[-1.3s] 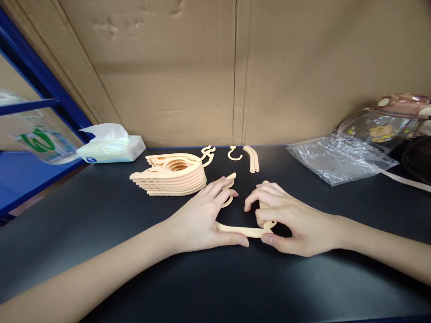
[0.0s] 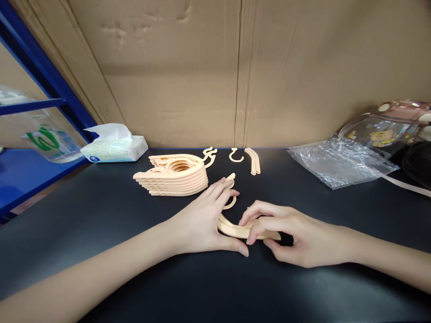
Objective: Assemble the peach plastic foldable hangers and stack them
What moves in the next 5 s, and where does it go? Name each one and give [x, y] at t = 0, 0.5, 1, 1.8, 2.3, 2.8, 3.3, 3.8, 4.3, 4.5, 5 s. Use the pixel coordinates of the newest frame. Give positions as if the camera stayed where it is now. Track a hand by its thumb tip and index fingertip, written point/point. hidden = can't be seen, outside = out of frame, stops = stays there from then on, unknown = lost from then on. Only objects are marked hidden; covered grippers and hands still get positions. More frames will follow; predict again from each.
peach foldable hanger: [234, 223] [239, 217] [251, 224] [255, 231] [247, 216] [252, 216] [254, 213] [257, 215] [253, 199] [210, 153] [171, 162]
left hand: [248, 259]/[239, 197] [249, 258]/[249, 207] [231, 235]/[249, 210] [247, 252]/[254, 204] [253, 249]/[247, 194] [245, 240]/[250, 196] [229, 228]/[254, 195] [237, 233]/[256, 197] [237, 219]/[247, 174] [204, 177]/[204, 137] [162, 172]/[168, 149]
right hand: [274, 244]/[251, 252] [272, 219]/[250, 227] [266, 195]/[262, 199] [261, 213]/[257, 215] [257, 210]/[268, 216] [259, 209]/[274, 212] [260, 204]/[276, 211] [263, 205]/[276, 211] [275, 170]/[265, 195] [264, 202]/[256, 196] [262, 211]/[248, 197]

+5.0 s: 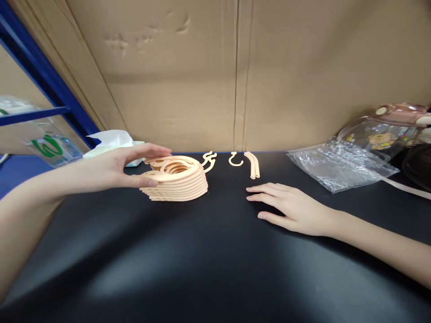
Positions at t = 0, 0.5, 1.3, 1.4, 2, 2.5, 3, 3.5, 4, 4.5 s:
peach hanger hook: [234, 160] [234, 160] [234, 160] [234, 160] [234, 160] [234, 160] [234, 160] [234, 160] [234, 163] [246, 199]
left hand: [163, 178]/[168, 155] [168, 174]/[172, 152] [162, 180]/[170, 151] [164, 183]/[169, 151] [164, 182]/[170, 152] [162, 182]/[169, 152] [190, 174]/[189, 138] [234, 177]/[236, 165] [229, 175]/[223, 169] [235, 177]/[229, 175]
right hand: [262, 216]/[248, 201] [262, 216]/[248, 202] [262, 216]/[249, 202] [261, 216]/[249, 202] [261, 216]/[249, 201] [262, 217]/[250, 202] [262, 216]/[249, 201] [257, 186]/[250, 175] [242, 177]/[237, 172] [269, 222]/[254, 214]

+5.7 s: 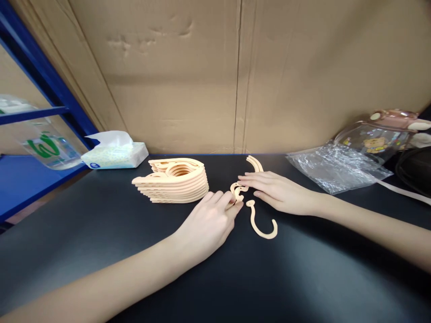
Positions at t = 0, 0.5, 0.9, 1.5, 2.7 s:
peach hanger arm: [254, 164] [256, 169] [269, 181] [273, 183] [276, 185]
peach hanger arm: [259, 163] [260, 166] [270, 178] [274, 180] [275, 181]
left hand: [232, 213]/[243, 203] [232, 213]/[234, 200] [234, 212]/[234, 197] [234, 212]/[236, 194] [232, 215]/[251, 201]
right hand: [256, 192]/[240, 184] [260, 184]/[254, 177] [280, 187]/[274, 181] [282, 186]/[276, 181] [281, 190]/[274, 187]

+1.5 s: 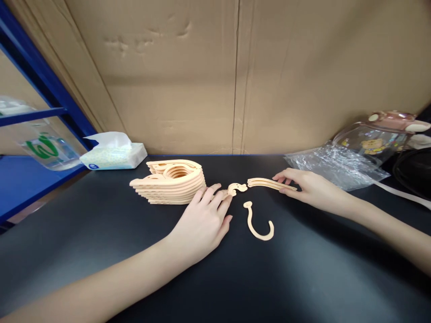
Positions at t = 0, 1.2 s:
left hand: [231, 213]/[233, 195] [229, 216]/[248, 202]

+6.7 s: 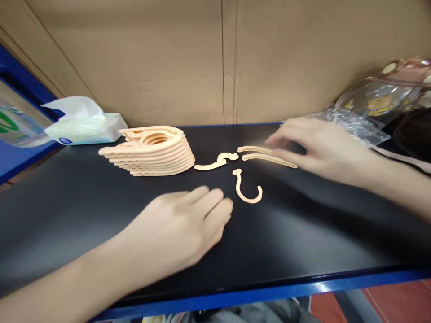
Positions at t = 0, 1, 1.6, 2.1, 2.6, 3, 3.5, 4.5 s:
peach hanger hook: [243, 191] [248, 183] [256, 148] [259, 142] [252, 149] [252, 147] [252, 151] [261, 155]
peach hanger arm: [269, 159] [269, 159] [270, 171] [239, 188] [240, 192] [234, 189] [234, 192] [235, 185]
left hand: [216, 223]/[214, 221] [221, 172]/[225, 162] [249, 196]/[254, 184] [251, 212]/[249, 203] [232, 199]/[256, 193] [243, 195]/[251, 181] [241, 198]/[251, 178] [243, 193]/[252, 169]

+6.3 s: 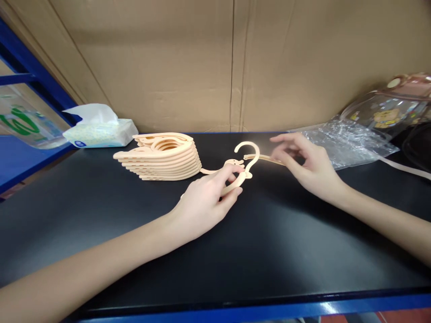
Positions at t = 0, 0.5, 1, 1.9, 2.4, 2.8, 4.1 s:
peach hanger hook: [252, 155] [236, 151] [231, 152] [240, 163] [244, 166] [243, 165] [250, 170]
peach hanger arm: [226, 189] [219, 197] [207, 203] [211, 209] [213, 211] [215, 208] [205, 192]
peach hanger arm: [269, 159] [269, 157] [265, 186] [265, 187] [263, 191] [262, 198] [271, 200]
left hand: [239, 189]/[245, 175] [245, 177]/[246, 180] [237, 178]/[244, 178] [245, 183]/[249, 191] [247, 192]/[251, 193] [249, 193]/[248, 197] [247, 194]/[242, 201]
right hand: [275, 156]/[268, 147] [278, 159]/[264, 155] [260, 189]/[261, 188] [259, 192]/[259, 186] [258, 197]/[262, 191] [257, 201]/[264, 196] [254, 201]/[274, 205]

